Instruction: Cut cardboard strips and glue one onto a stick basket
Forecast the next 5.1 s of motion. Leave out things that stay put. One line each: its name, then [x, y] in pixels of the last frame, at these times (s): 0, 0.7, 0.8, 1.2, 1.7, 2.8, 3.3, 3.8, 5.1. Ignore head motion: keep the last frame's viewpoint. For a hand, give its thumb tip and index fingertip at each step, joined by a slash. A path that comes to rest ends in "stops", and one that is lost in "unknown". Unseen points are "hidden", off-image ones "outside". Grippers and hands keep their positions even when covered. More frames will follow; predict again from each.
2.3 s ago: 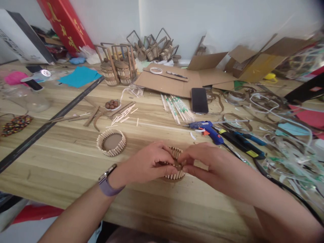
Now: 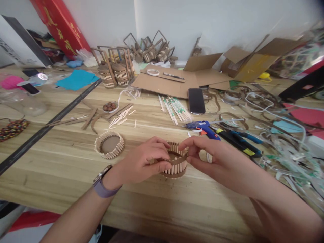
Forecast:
round stick basket with cardboard rim strip: [174, 160] [173, 154] [173, 154] [171, 156] [171, 154] [163, 140] [167, 142] [169, 145] [170, 151]
left hand: [174, 167]/[169, 171] [174, 168]/[170, 171] [173, 167]/[171, 169] [178, 169]/[172, 173] [179, 167]/[174, 169] [165, 145]/[162, 152] [172, 152]/[168, 157] [172, 159]/[170, 161] [176, 171]/[162, 129]
right hand: [187, 156]/[179, 154] [188, 155]/[182, 163] [189, 155]/[182, 163] [184, 160]/[180, 168] [181, 159]/[182, 168] unknown

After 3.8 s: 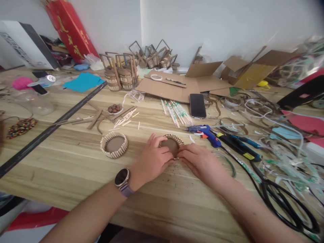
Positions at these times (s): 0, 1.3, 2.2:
round stick basket with cardboard rim strip: [171, 146] [173, 152] [163, 126]
left hand: [175, 160]/[172, 162] [178, 172]/[165, 131] [170, 149]/[170, 154]
right hand: [181, 156]/[177, 158] [186, 156]/[183, 157] [167, 130]/[166, 133]

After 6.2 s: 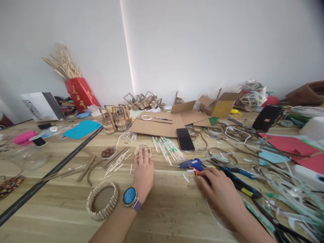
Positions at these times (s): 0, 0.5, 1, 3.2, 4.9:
left hand: [151, 167]/[151, 158] [168, 169]/[172, 167] [164, 174]/[165, 174] [160, 211]/[163, 190] outside
right hand: [199, 176]/[198, 176] [205, 176]/[204, 172] [204, 175]/[203, 171] [217, 107]/[218, 105] [223, 224]/[225, 228]

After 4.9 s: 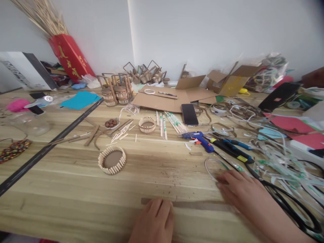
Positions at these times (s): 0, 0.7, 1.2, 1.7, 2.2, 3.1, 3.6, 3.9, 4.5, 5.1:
thin roll of double-sided tape: [218, 169] [180, 187] [193, 186] [203, 236] [193, 228] [179, 223] stops
long brown cardboard strip: [188, 205] [185, 202] [176, 203] [172, 203] [165, 203] [154, 202] [148, 201] [149, 201] [149, 200] [153, 200]
left hand: [167, 214]/[171, 208] [165, 203]/[170, 203] [164, 215]/[173, 210] [163, 230]/[165, 226] [154, 232]/[154, 232] unknown
right hand: [218, 180]/[218, 183] [179, 203]/[177, 212] [191, 197]/[182, 202] [179, 215]/[185, 224] [170, 206]/[175, 215] [158, 198]/[157, 205] [157, 197]/[156, 205] [157, 197]/[157, 205] [156, 196]/[156, 205] [158, 198]/[163, 212]

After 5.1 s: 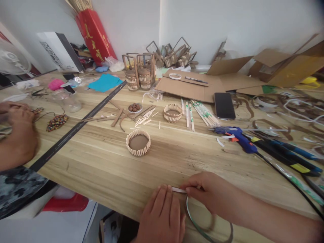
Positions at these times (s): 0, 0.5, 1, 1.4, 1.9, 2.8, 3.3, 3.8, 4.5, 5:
thin roll of double-sided tape: [210, 219] [241, 222] [241, 225] [241, 226] [240, 227] hidden hidden [232, 180] [243, 188] [238, 191]
long brown cardboard strip: [181, 190] [197, 194] [197, 195] [198, 195] [198, 198] [207, 174] [198, 172] [220, 214] [203, 193] [202, 191]
left hand: [181, 211]/[177, 195] [181, 210]/[178, 191] [183, 208]/[178, 191] [184, 205]/[180, 190] [179, 192]/[181, 195] [185, 192]/[183, 198] [183, 183]/[180, 189] [200, 208]/[200, 216] [168, 188]/[175, 189] [185, 208]/[190, 187]
right hand: [186, 189]/[191, 204] [209, 197]/[224, 209] [211, 202]/[220, 207] [209, 202]/[219, 206] [210, 206]/[216, 209] unknown

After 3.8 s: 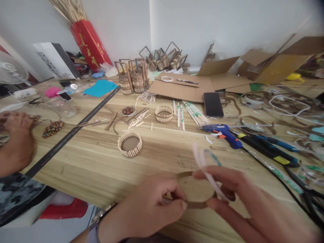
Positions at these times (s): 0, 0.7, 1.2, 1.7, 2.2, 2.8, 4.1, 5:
thin roll of double-sided tape: [212, 174] [229, 182] [225, 186] [248, 224] [213, 209] [217, 214] [220, 219] [218, 213]
long brown cardboard strip: [198, 205] [191, 189] [192, 188] [187, 186] [184, 186] [185, 186] [187, 187] [193, 193]
left hand: [181, 200]/[182, 208] [159, 186]/[166, 187] [177, 205]/[181, 185] [180, 211]/[175, 194] [180, 207]/[174, 191] [181, 205]/[177, 182] [185, 205]/[184, 185] [186, 190]/[189, 196]
right hand: [212, 191]/[202, 171] [219, 192]/[211, 179] [222, 189]/[217, 178] [213, 203]/[226, 213] [188, 189]/[197, 191] [193, 191]/[200, 193] [197, 191]/[202, 195] [202, 196]/[204, 201]

